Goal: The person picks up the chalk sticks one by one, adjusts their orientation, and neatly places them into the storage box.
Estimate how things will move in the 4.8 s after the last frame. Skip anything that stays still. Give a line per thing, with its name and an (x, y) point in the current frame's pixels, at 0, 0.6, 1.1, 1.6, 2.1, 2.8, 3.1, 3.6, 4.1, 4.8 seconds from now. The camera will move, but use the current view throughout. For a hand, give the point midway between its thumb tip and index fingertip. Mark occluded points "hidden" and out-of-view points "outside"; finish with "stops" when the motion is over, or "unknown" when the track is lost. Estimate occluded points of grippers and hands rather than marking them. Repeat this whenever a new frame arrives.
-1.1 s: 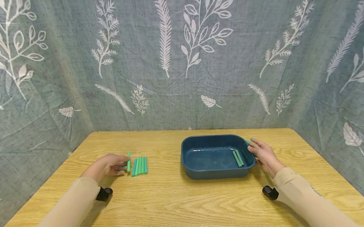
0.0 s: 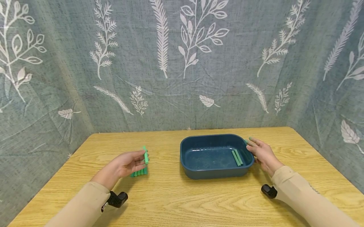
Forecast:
green chalk stick: (146, 155) (162, 151) (173, 152) (184, 149) (195, 146) (208, 141) (214, 141) (220, 145) (226, 152) (233, 158)
left hand: (141, 150) (157, 146) (167, 148) (179, 145) (189, 142) (201, 137) (208, 137) (213, 141) (218, 147) (221, 152)

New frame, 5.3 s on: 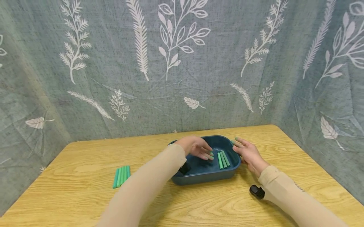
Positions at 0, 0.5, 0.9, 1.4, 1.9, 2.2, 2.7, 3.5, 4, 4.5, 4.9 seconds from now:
left hand: (204, 149) (189, 142) (172, 143) (160, 148) (149, 152) (142, 155) (127, 159) (105, 163) (109, 170) stops

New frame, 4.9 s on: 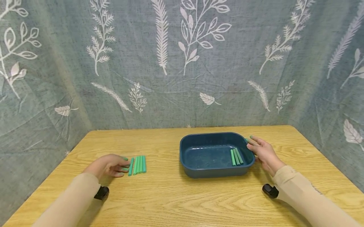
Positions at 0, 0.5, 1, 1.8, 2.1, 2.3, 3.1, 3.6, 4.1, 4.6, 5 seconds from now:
teal-green chalk stick: (131, 167) (131, 167) (130, 167) (127, 167) (127, 165) (128, 164) (143, 157) (155, 153) (169, 147) (183, 142) (193, 137)
left hand: (126, 161) (127, 162) (126, 162) (121, 160) (121, 159) (122, 159) (139, 151) (149, 148) (162, 142) (176, 137) (186, 132)

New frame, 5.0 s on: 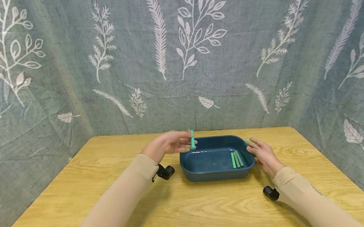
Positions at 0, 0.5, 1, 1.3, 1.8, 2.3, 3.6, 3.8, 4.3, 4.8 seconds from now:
teal-green chalk stick: (193, 139) (201, 138) (216, 144) (222, 151) (229, 159) (231, 161) stops
left hand: (186, 135) (195, 134) (210, 141) (216, 148) (220, 154) (220, 153) (188, 143) (183, 146) (166, 148) (147, 146)

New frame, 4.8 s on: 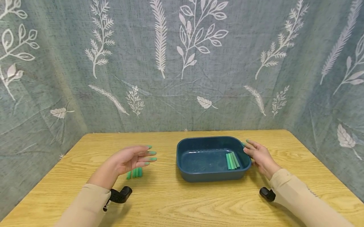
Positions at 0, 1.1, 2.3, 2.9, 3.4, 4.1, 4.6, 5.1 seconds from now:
green chalk stick: (129, 175) (129, 175) (130, 171) (128, 168) (125, 169) (131, 162) (147, 155) (166, 149)
left hand: (144, 146) (118, 158) (126, 165) (125, 165) (120, 165) (125, 158) (141, 151) (159, 146)

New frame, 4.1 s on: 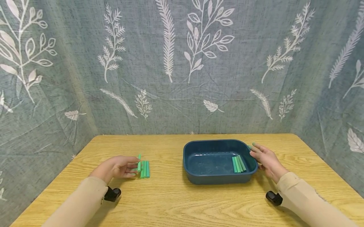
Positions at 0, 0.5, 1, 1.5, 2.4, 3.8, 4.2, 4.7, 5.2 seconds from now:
green chalk stick: (139, 163) (154, 156) (173, 151) (186, 150) (202, 144) (226, 150) (228, 159) (231, 163) (232, 164)
left hand: (133, 159) (149, 152) (167, 148) (180, 147) (195, 141) (219, 148) (221, 156) (221, 158) (219, 152)

